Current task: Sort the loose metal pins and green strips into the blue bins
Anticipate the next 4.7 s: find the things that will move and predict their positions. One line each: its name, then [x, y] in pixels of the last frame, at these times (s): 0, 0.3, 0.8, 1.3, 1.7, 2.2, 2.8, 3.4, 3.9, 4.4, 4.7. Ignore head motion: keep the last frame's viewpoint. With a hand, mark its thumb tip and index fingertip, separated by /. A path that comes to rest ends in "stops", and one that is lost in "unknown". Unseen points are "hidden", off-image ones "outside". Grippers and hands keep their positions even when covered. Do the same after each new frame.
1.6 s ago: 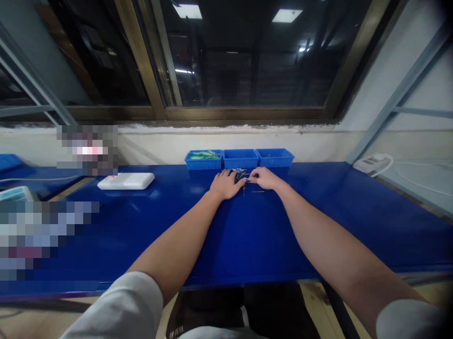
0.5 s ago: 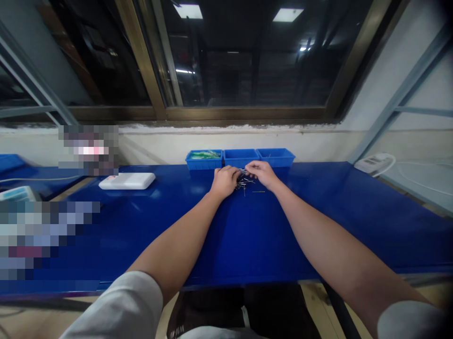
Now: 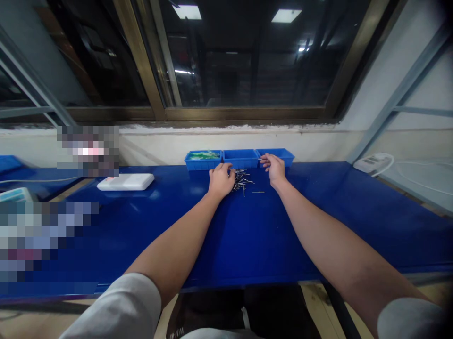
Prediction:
thin metal pin: hidden hidden hidden hidden hidden hidden hidden [247, 179] [242, 172] stops
left hand: [233, 170]/[234, 166] [229, 171]/[232, 167] [232, 173]/[231, 168] [234, 174]/[232, 169] [241, 177]/[241, 175] [238, 172]/[239, 175] [230, 170]/[233, 169] [230, 173]/[232, 170] [237, 175]/[240, 170] [239, 172]/[239, 177] [238, 170]/[236, 179]
right hand: [266, 153]/[261, 159] [273, 151]/[265, 154] [252, 173]/[252, 173] [248, 180]/[248, 181] [246, 170]/[248, 178] [247, 166]/[246, 171] [280, 148]/[266, 151] [248, 181]/[249, 180] [245, 171]/[245, 176] [242, 171]/[244, 175] [243, 171]/[244, 171]

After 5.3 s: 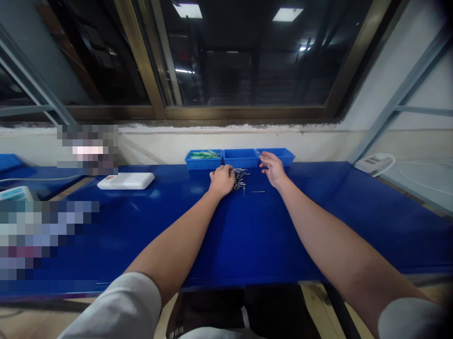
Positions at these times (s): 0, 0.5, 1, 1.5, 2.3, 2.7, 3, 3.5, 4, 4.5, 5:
thin metal pin: hidden hidden hidden hidden [243, 170] [243, 170] [243, 169] [265, 155] hidden hidden hidden
thin metal pin: [258, 191] [258, 191] [258, 191] [258, 191] [258, 191] [258, 191] [258, 191] [258, 191] [258, 191] [258, 193] [249, 181]
left hand: [232, 171]/[234, 170] [230, 172]/[232, 170] [223, 169]/[226, 165] [225, 171]/[229, 168] [239, 172]/[241, 173] [239, 170]/[238, 177] [239, 170]/[239, 175] [231, 166]/[233, 167] [228, 171]/[231, 166] [231, 172]/[232, 167] [232, 173]/[233, 167]
right hand: [262, 159]/[262, 153] [269, 154]/[267, 152] [253, 167]/[253, 166] [244, 183]/[244, 185] [246, 166]/[248, 176] [245, 167]/[247, 173] [254, 158]/[249, 167] [283, 146]/[267, 153] [277, 150]/[267, 152] [253, 193]/[255, 189] [248, 182]/[248, 182]

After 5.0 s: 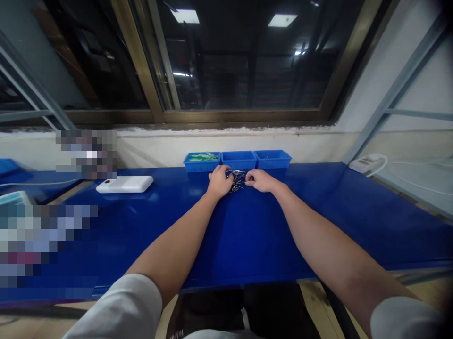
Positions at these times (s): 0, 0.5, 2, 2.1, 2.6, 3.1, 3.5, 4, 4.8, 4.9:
thin metal pin: [247, 183] [239, 173] [259, 157] [262, 157] hidden hidden hidden hidden hidden hidden
thin metal pin: hidden hidden hidden hidden hidden hidden [242, 173] [239, 173] [243, 170] [253, 162]
left hand: [231, 175]/[232, 169] [237, 177]/[240, 173] [234, 173]/[232, 170] [233, 174]/[231, 170] [235, 174]/[232, 170] [236, 175]/[233, 172] [236, 176]/[235, 171] [240, 176]/[241, 177] [236, 171]/[236, 171] [233, 173]/[234, 170]
right hand: [246, 184]/[246, 184] [241, 176]/[242, 179] [262, 158]/[260, 156] [263, 158]/[263, 154] [258, 164]/[261, 159] [246, 182]/[245, 182] [245, 177]/[245, 179] [240, 171]/[243, 174] [250, 166]/[249, 166] [255, 162]/[255, 160]

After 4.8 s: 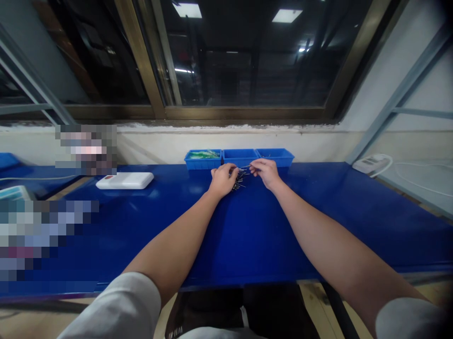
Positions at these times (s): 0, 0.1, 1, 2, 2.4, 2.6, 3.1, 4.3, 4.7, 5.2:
thin metal pin: [244, 168] [255, 160] hidden hidden hidden hidden hidden hidden hidden hidden
thin metal pin: hidden hidden hidden [241, 170] [240, 169] [241, 169] [266, 155] hidden hidden hidden
left hand: [237, 169]/[238, 169] [234, 171]/[235, 168] [235, 180]/[235, 180] [238, 171]/[237, 178] [238, 172]/[239, 175] [237, 170]/[238, 175] [229, 171]/[232, 167] [237, 175]/[237, 171] [238, 174]/[241, 176] [237, 173]/[240, 174]
right hand: [252, 164]/[251, 165] [257, 160]/[256, 158] [244, 180]/[241, 179] [242, 172]/[244, 178] [242, 168]/[245, 178] [244, 169]/[245, 171] [269, 157]/[268, 151] [245, 172]/[244, 174] [240, 173]/[242, 173] [242, 172]/[243, 171]

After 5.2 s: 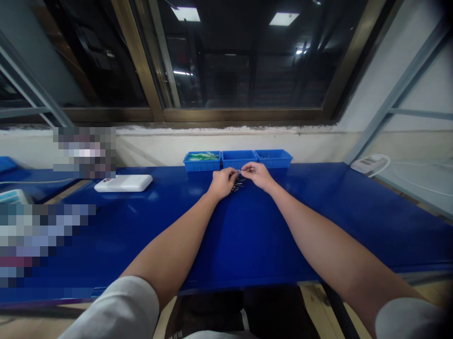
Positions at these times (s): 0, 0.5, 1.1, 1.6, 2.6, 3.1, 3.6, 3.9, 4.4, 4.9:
thin metal pin: [239, 170] [252, 160] hidden hidden hidden hidden hidden hidden hidden hidden
thin metal pin: hidden hidden hidden hidden [239, 172] [238, 171] [246, 164] [260, 158] hidden hidden
left hand: [236, 175]/[239, 175] [231, 174]/[233, 171] [234, 176]/[231, 170] [238, 179]/[237, 178] [238, 175]/[240, 177] [236, 174]/[238, 176] [235, 173]/[235, 170] [232, 174]/[233, 170] [236, 178]/[234, 173] [242, 181]/[238, 175]
right hand: [240, 173]/[242, 172] [257, 162]/[257, 159] [250, 169]/[252, 161] [241, 180]/[240, 178] [240, 170]/[243, 180] [240, 170]/[241, 175] [250, 164]/[250, 162] [262, 159]/[261, 156] [262, 161]/[263, 155] [247, 177]/[247, 178]

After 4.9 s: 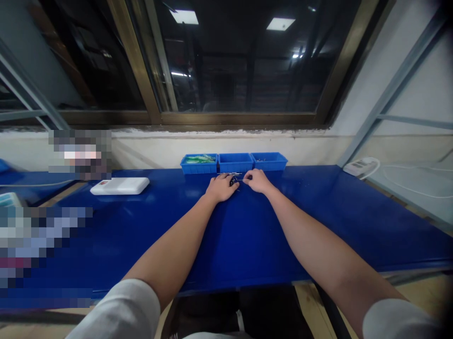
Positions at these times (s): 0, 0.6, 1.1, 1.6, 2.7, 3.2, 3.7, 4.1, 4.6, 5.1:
thin metal pin: [241, 180] [235, 174] [235, 174] [239, 169] hidden hidden hidden hidden hidden hidden
left hand: [238, 183]/[235, 177] [235, 179]/[237, 181] [234, 178]/[235, 178] [232, 176]/[232, 172] [248, 190]/[241, 179] [247, 188]/[241, 180] [248, 188]/[239, 180] [248, 187]/[239, 176] [238, 176]/[240, 177] [236, 174]/[237, 176]
right hand: [244, 180]/[244, 180] [237, 174]/[240, 183] [237, 177]/[237, 179] [246, 167]/[245, 167] [239, 181]/[237, 177] [242, 181]/[239, 179] [242, 181]/[244, 184] [242, 178]/[242, 180] [238, 173]/[241, 176] [242, 167]/[243, 173]

